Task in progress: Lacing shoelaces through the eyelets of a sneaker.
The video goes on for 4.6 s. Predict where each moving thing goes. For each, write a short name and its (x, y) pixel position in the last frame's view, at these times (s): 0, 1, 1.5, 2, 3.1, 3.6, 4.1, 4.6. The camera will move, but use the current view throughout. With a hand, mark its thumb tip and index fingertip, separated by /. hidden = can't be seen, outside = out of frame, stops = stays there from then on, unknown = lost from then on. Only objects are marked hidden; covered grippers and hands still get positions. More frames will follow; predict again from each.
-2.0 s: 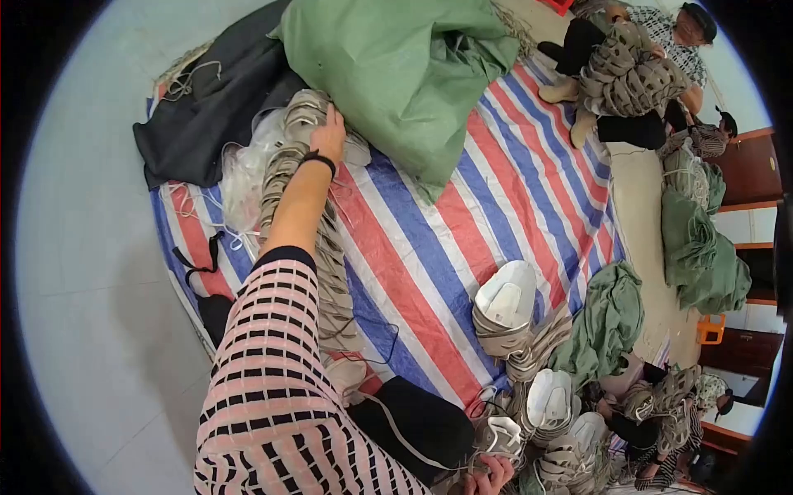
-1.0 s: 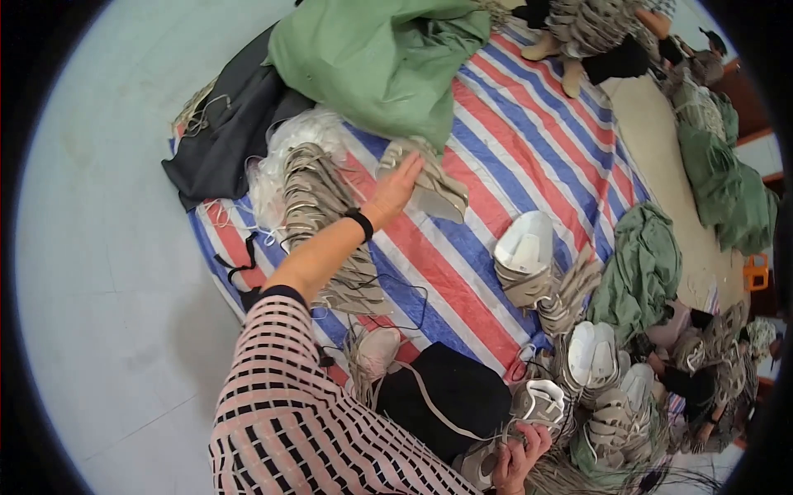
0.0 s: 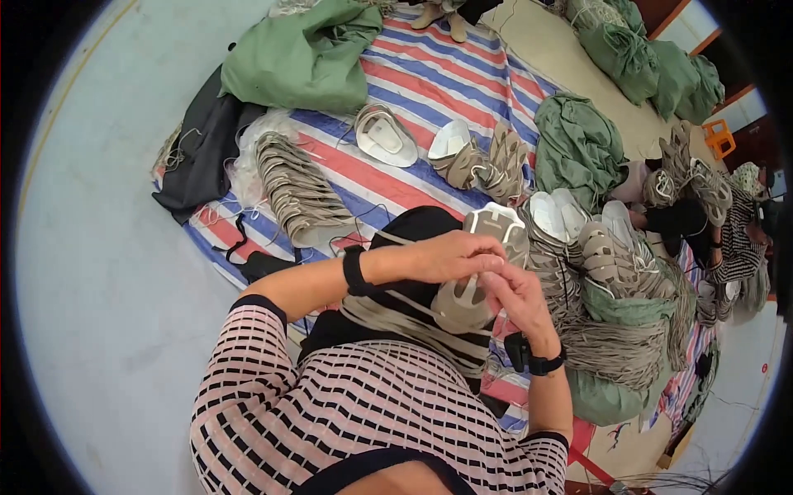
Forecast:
beige sneaker upper with white trim: (480, 269) (475, 263) (478, 261) (471, 265) (480, 271) (480, 271) (481, 265) (465, 260)
flat beige shoelace: (415, 306) (446, 258) (476, 259) (467, 256) (497, 271) (502, 242) (486, 239) (470, 233)
left hand: (499, 267)/(504, 261) (401, 199)/(400, 194) (490, 233)/(479, 220) (460, 238)/(458, 223) (438, 244)/(433, 245) (469, 249)/(462, 254) (478, 242)/(476, 215) (462, 236)/(464, 210)
right hand: (492, 274)/(485, 284) (608, 264)/(609, 263) (521, 217)/(507, 213) (513, 214)/(498, 209) (560, 306)/(563, 317) (548, 256)/(543, 269) (512, 215)/(504, 209) (498, 218)/(497, 206)

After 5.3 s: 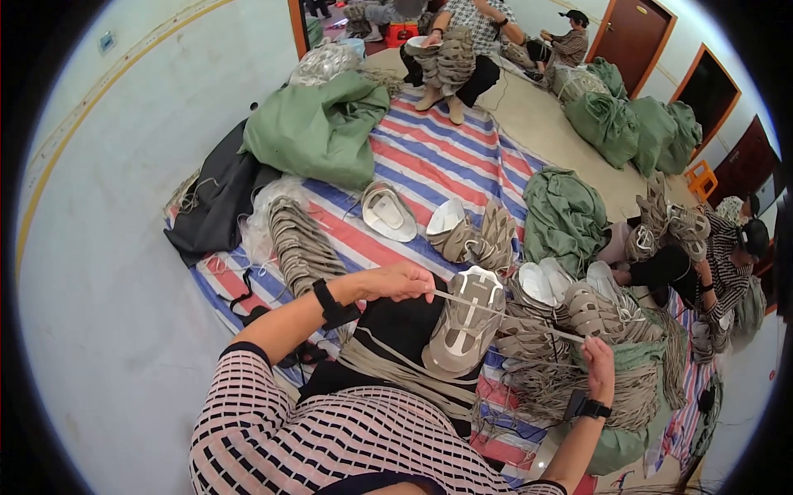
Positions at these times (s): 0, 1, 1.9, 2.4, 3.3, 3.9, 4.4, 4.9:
flat beige shoelace: (506, 316) (463, 327) (465, 328) (461, 324) (463, 328) (455, 312) (468, 324) (459, 327)
left hand: (434, 288)/(427, 301) (460, 324)/(449, 331) (457, 321)/(439, 326) (455, 321)/(438, 326) (452, 322)/(455, 317) (300, 158)/(298, 155) (186, 190)/(192, 190) (204, 182)/(206, 178)
right hand: (589, 338)/(585, 346) (468, 330)/(468, 330) (482, 332)/(484, 329) (473, 329)/(477, 325) (474, 326)/(475, 325) (478, 331)/(480, 325) (605, 378)/(604, 371) (718, 384)/(717, 383)

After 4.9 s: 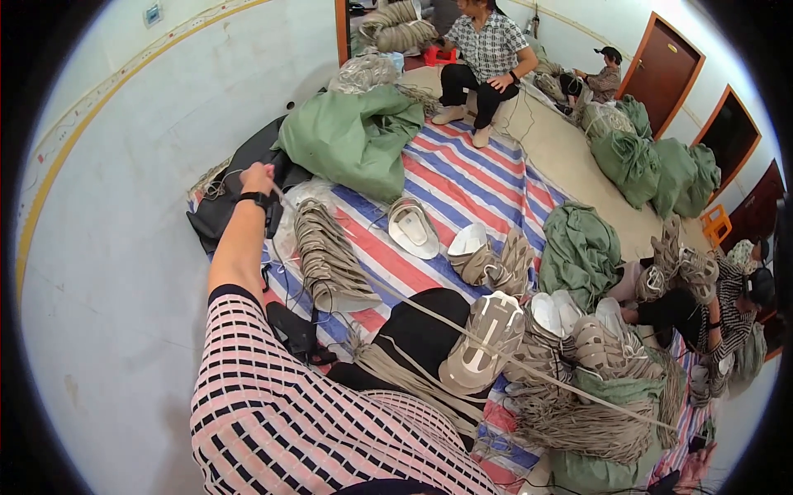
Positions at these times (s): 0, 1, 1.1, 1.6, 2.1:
left hand: (256, 165)/(258, 162) (518, 264)/(518, 274) (514, 263)/(515, 272) (534, 266)/(538, 270) (544, 275)/(544, 280)
right hand: (711, 441)/(710, 440) (539, 312)/(538, 308) (541, 317)/(539, 313) (565, 286)/(560, 279) (552, 280)/(549, 272)

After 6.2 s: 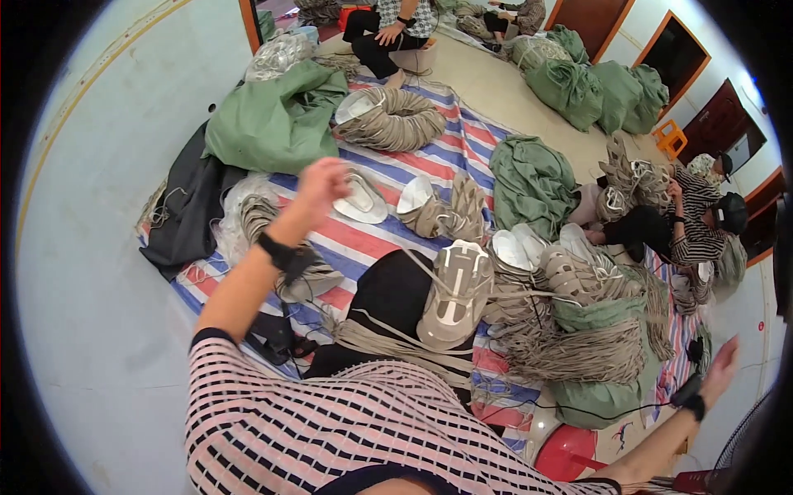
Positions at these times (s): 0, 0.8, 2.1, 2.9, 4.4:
flat beige shoelace: (455, 297) (432, 304) (434, 296) (433, 294) (439, 288)
left hand: (344, 168)/(343, 165) (363, 280)/(362, 289) (423, 292)/(422, 291) (420, 298)/(416, 301) (431, 290)/(431, 277)
right hand: (732, 348)/(734, 335) (433, 321)/(426, 329) (442, 292)/(440, 296) (442, 291)/(437, 292) (445, 287)/(444, 284)

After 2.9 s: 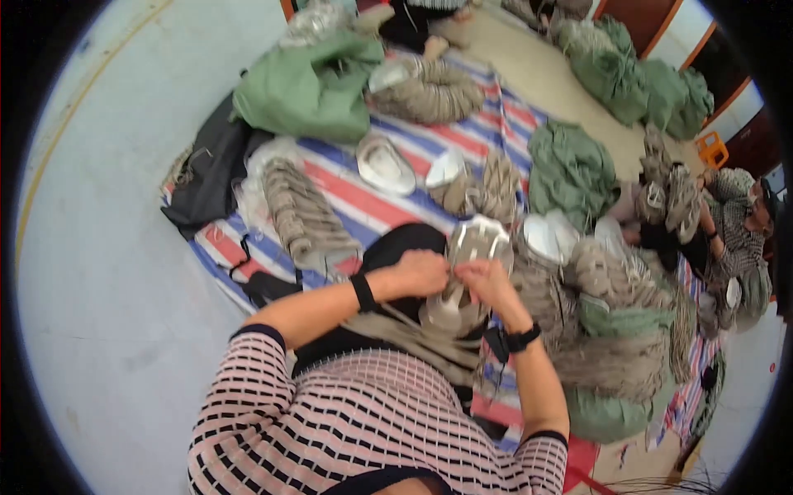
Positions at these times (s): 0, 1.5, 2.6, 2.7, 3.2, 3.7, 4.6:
flat beige shoelace: (452, 275) (459, 270) (487, 254) (477, 265) (458, 272) (449, 272) (470, 270)
left hand: (438, 277)/(433, 280) (451, 270)/(452, 256) (443, 296)/(449, 262) (449, 293)/(456, 262) (436, 250)/(449, 255) (438, 266)/(439, 265) (445, 273)/(448, 262)
right hand: (463, 273)/(457, 273) (466, 269)/(465, 265) (576, 239)/(580, 229) (613, 244)/(615, 240) (485, 266)/(491, 250) (470, 267)/(469, 263) (608, 257)/(610, 257)

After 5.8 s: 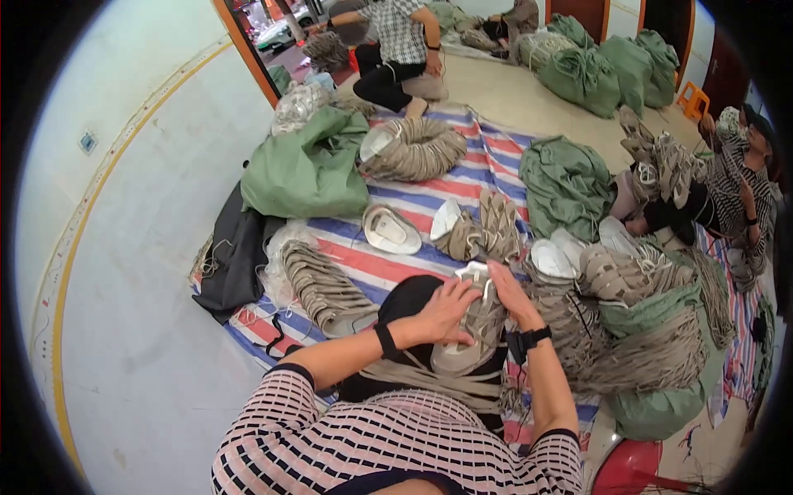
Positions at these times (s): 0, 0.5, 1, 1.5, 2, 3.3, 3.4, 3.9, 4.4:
beige sneaker upper with white trim: (471, 319) (476, 315) (477, 316) (477, 316) (477, 316) (477, 316) (477, 316) (482, 308) (479, 320)
flat beige shoelace: (477, 324) (481, 331) (480, 319) (473, 316) (473, 321) (482, 316) (480, 315) (480, 307) (483, 314)
left hand: (470, 341)/(478, 293) (478, 309)/(478, 297) (394, 211)/(389, 225) (242, 251)/(247, 256) (448, 279)/(458, 265) (505, 310)/(486, 316) (497, 311)/(477, 316) (481, 299)/(462, 317) (480, 301)/(480, 292)
right hand: (492, 270)/(488, 261) (492, 348)/(504, 335) (718, 361)/(719, 355) (693, 419)/(692, 413) (537, 331)/(536, 328) (491, 321)/(499, 296) (485, 323)/(492, 301) (487, 320)/(485, 314) (499, 316)/(499, 317)

